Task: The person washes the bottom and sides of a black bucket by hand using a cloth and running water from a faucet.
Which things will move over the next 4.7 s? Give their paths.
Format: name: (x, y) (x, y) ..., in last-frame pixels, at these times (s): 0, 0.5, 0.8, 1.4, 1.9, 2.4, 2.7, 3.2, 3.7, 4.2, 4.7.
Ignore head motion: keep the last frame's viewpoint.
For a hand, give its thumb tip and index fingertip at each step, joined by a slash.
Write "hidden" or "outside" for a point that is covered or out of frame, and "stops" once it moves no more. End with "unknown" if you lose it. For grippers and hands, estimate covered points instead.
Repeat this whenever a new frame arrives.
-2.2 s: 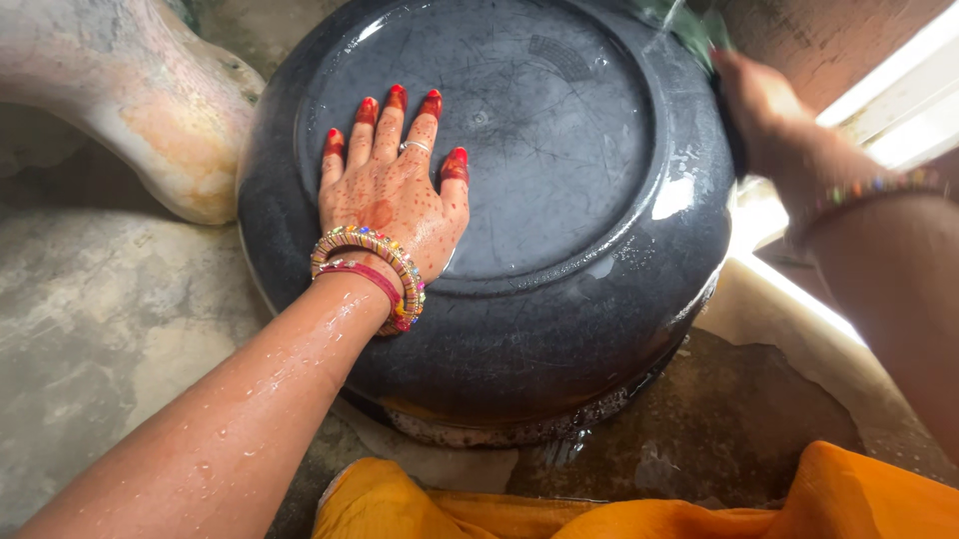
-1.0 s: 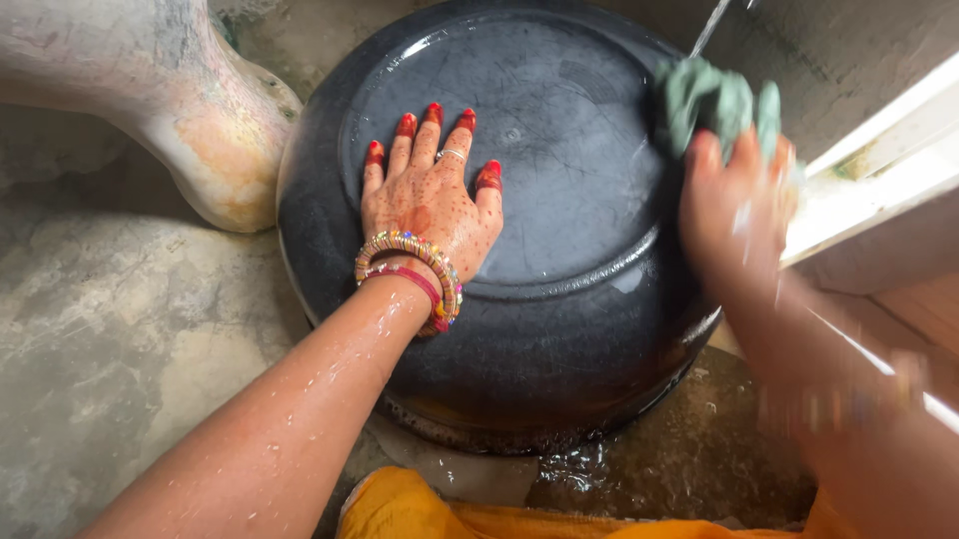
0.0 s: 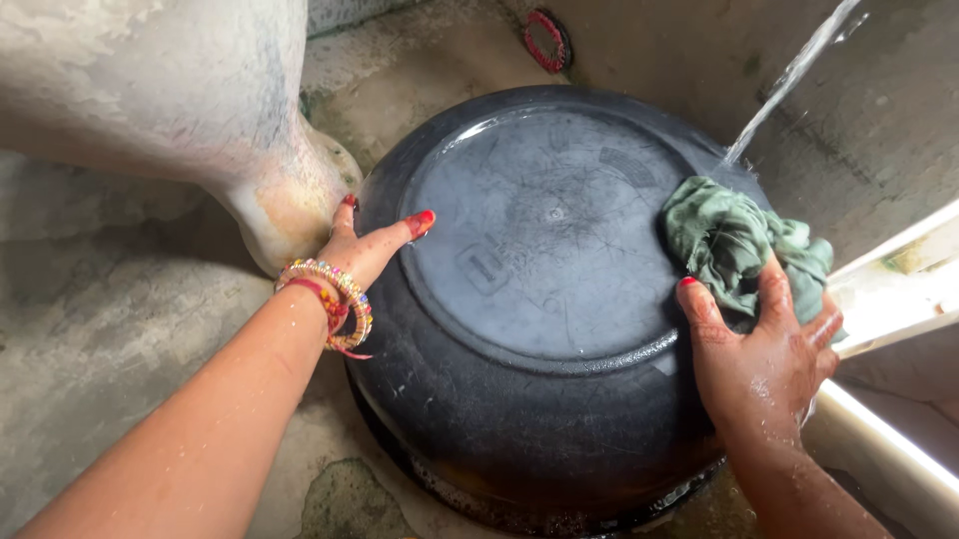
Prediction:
black plastic bucket: (557, 284) (572, 268) (548, 282) (566, 291) (567, 282) (576, 284) (558, 288) (545, 283) (553, 276) (548, 281) (559, 286)
green cloth: (740, 250) (724, 155) (619, 293) (566, 143) (509, 304) (516, 248) (523, 143) (530, 285) (565, 135) (527, 266) (572, 145)
left hand: (427, 224)/(340, 204) (449, 239)/(332, 249) (437, 242)/(374, 215) (460, 213)/(425, 175) (431, 200)/(424, 195) (429, 203)/(411, 176) (441, 225)/(413, 184) (437, 210)/(401, 164) (445, 231)/(416, 183) (445, 212)/(419, 176) (441, 227)/(422, 200)
right hand: (684, 290)/(766, 257) (711, 203)/(736, 160) (578, 346)/(590, 319) (588, 161)/(590, 121) (570, 370)/(547, 319) (453, 311)/(439, 244) (509, 156)/(501, 118) (506, 344)/(490, 280) (558, 145)/(562, 96) (490, 332)/(477, 270) (566, 169)/(568, 121)

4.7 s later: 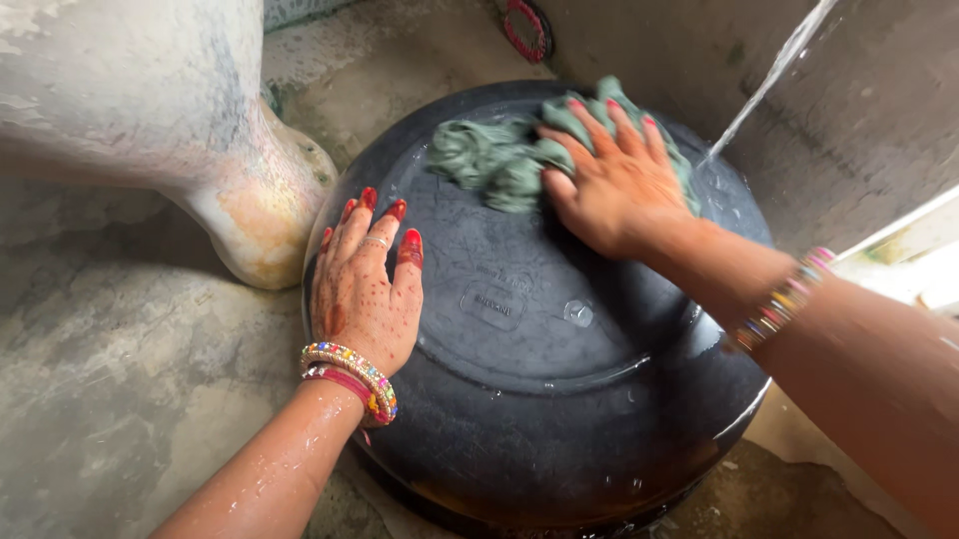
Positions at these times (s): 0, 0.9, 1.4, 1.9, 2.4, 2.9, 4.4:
black plastic bucket: (539, 299) (530, 304) (538, 299) (527, 293) (520, 290) (522, 303) (523, 296)
green cloth: (551, 150) (608, 190) (509, 202) (538, 314) (544, 155) (489, 248) (499, 278)
left hand: (414, 240)/(394, 210) (532, 215)/(515, 192) (424, 247)/(372, 199) (431, 251)/(378, 198) (441, 251)/(380, 208) (429, 250)/(380, 210) (431, 259)/(388, 221)
right hand: (545, 175)/(547, 124) (604, 181)/(639, 94) (418, 238)/(405, 152) (507, 355)/(474, 294) (511, 168)/(524, 101) (424, 296)/(403, 221) (467, 335)/(444, 256)

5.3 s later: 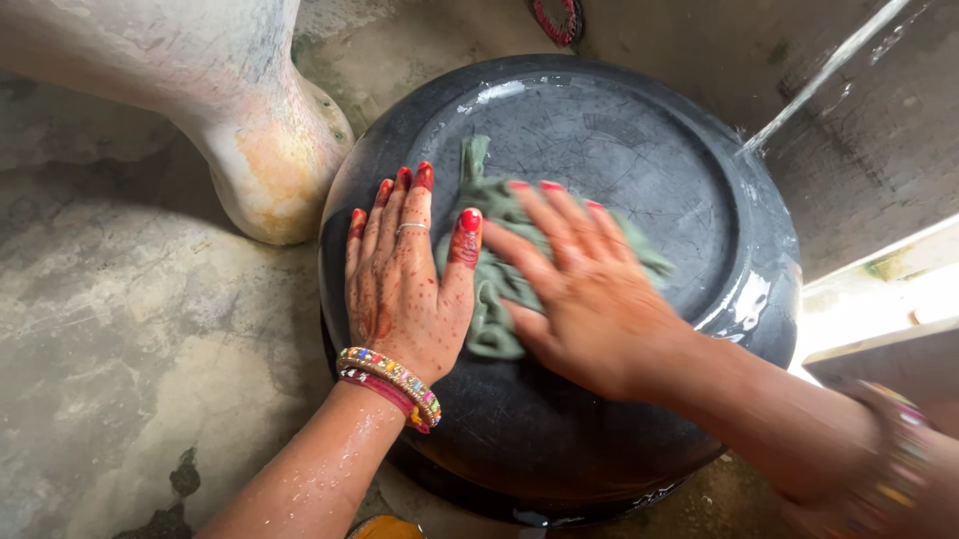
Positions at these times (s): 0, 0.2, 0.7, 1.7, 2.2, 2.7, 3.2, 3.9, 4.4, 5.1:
green cloth: (532, 255) (491, 173) (607, 185) (536, 110) (450, 185) (593, 274) (508, 139) (510, 246) (581, 137) (485, 223)
left hand: (471, 224)/(419, 167) (474, 225)/(421, 170) (468, 224)/(413, 172) (460, 230)/(396, 168) (435, 227)/(363, 155) (446, 231)/(404, 164) (449, 236)/(408, 177) (440, 227)/(400, 168) (436, 232)/(405, 189) (428, 231)/(390, 181)
right hand: (502, 306)/(486, 217) (439, 211)/(434, 139) (612, 199)/(628, 126) (529, 83)/(562, 29) (394, 229)/(378, 167) (550, 302)/(555, 222) (485, 115)/(496, 64) (464, 306)/(451, 231) (563, 128)/(581, 72) (432, 283)/(420, 206)

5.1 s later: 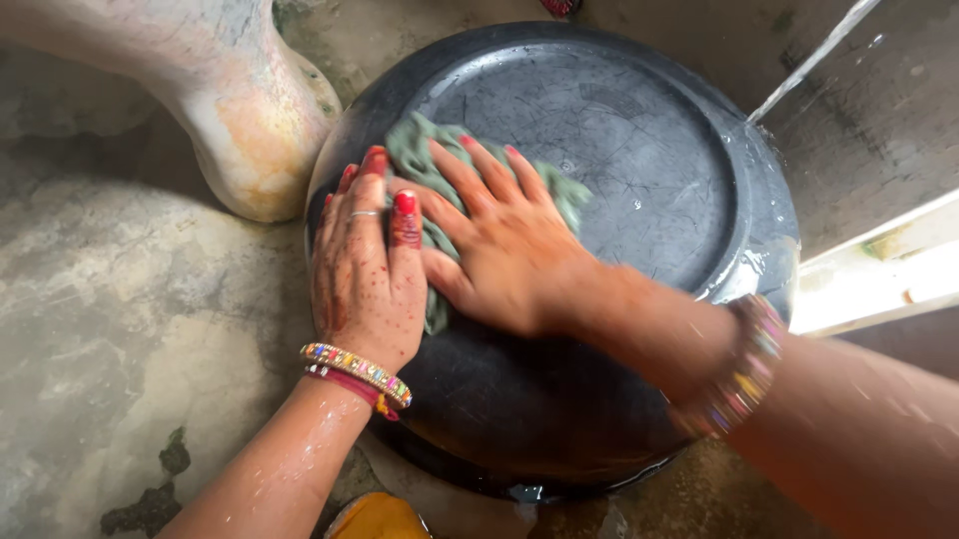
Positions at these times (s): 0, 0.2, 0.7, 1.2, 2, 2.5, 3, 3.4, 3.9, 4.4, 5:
black plastic bucket: (551, 243) (551, 242) (542, 246) (554, 261) (558, 262) (577, 230) (572, 220) (541, 252) (561, 231) (555, 240) (547, 253)
green cloth: (472, 195) (464, 125) (635, 186) (493, 225) (443, 292) (806, 186) (715, 142) (754, 239) (763, 249) (761, 234) (740, 188)
left hand: (413, 203)/(372, 150) (418, 209)/(384, 160) (412, 214)/(411, 179) (429, 158)/(482, 141) (361, 148)/(371, 150) (679, 209)/(677, 124) (805, 308)/(735, 132) (703, 278)/(676, 177) (516, 116)/(383, 56) (476, 71)/(380, 48) (438, 106)/(350, 97)
right hand: (418, 257)/(405, 177) (424, 131)/(424, 63) (626, 222)/(648, 145) (450, 270)/(456, 180) (405, 329)/(375, 235) (809, 191)/(853, 125) (718, 58)/(688, 90) (742, 256)/(749, 222) (772, 192)/(799, 174) (696, 253)/(806, 225) (715, 187)/(757, 150)

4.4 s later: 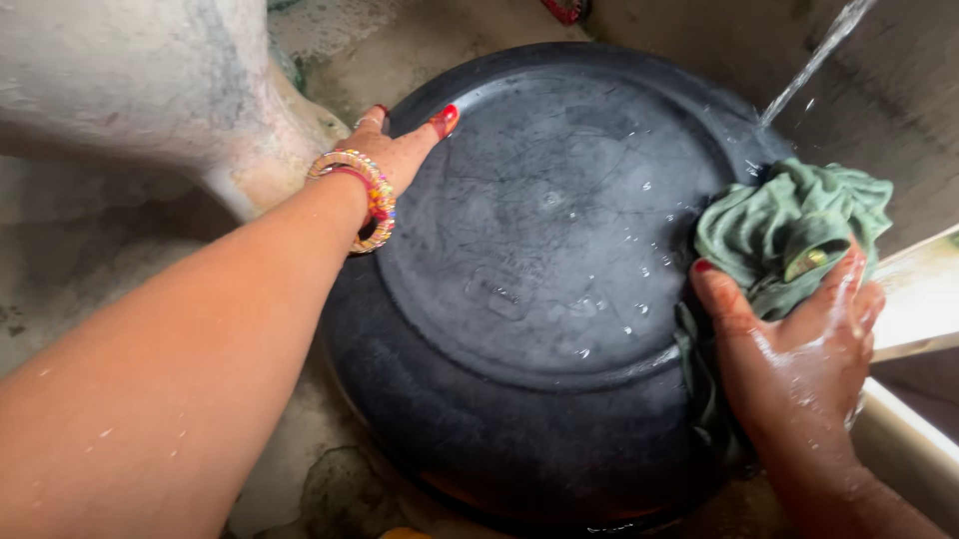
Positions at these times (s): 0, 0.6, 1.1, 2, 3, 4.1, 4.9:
black plastic bucket: (557, 269) (557, 279) (583, 310) (545, 274) (551, 268) stops
green cloth: (779, 247) (758, 192) (783, 350) (748, 285) (724, 110) (745, 152) (774, 219)
left hand: (450, 116)/(368, 106) (426, 151)/(352, 153) (546, 209)/(489, 121) (666, 366)/(651, 182) (709, 370)/(649, 178) (587, 235)/(597, 173) (410, 201)/(326, 195)
right hand: (702, 277)/(840, 229) (724, 196)/(777, 144) (730, 442)/(761, 361) (712, 352)/(720, 284) (722, 108)/(749, 80) (686, 195)/(788, 102) (710, 271)/(814, 169)

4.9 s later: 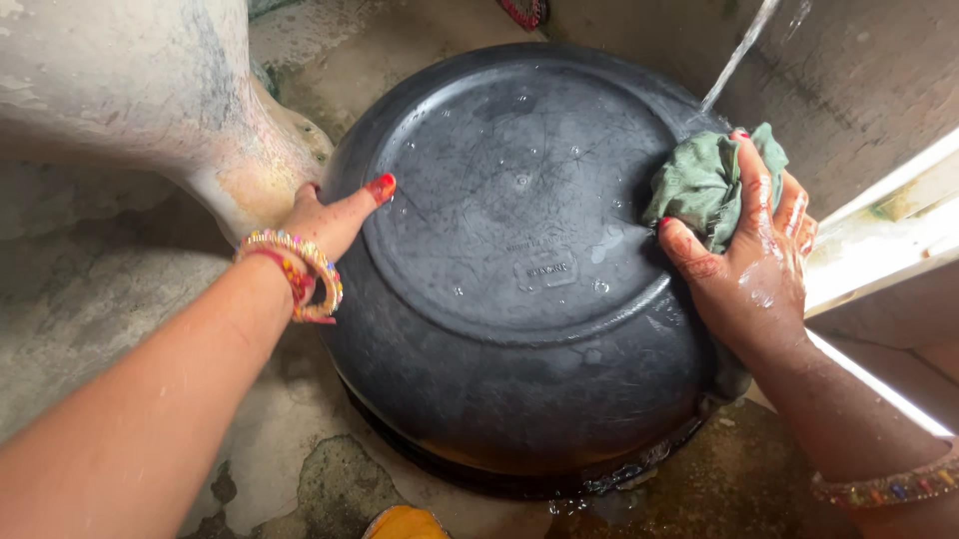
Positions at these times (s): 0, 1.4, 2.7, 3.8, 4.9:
black plastic bucket: (527, 252) (521, 257) (522, 255) (515, 248) (571, 248)
green cloth: (713, 187) (625, 210) (652, 111) (688, 115) (674, 91)
left hand: (390, 186)/(307, 187) (536, 220)/(522, 156) (532, 214)/(512, 152) (528, 213)/(510, 151) (460, 213)/(451, 173)
right hand: (663, 237)/(743, 142) (592, 280)/(602, 228) (645, 101)/(657, 78) (681, 77)/(672, 81) (648, 36)/(683, 35)

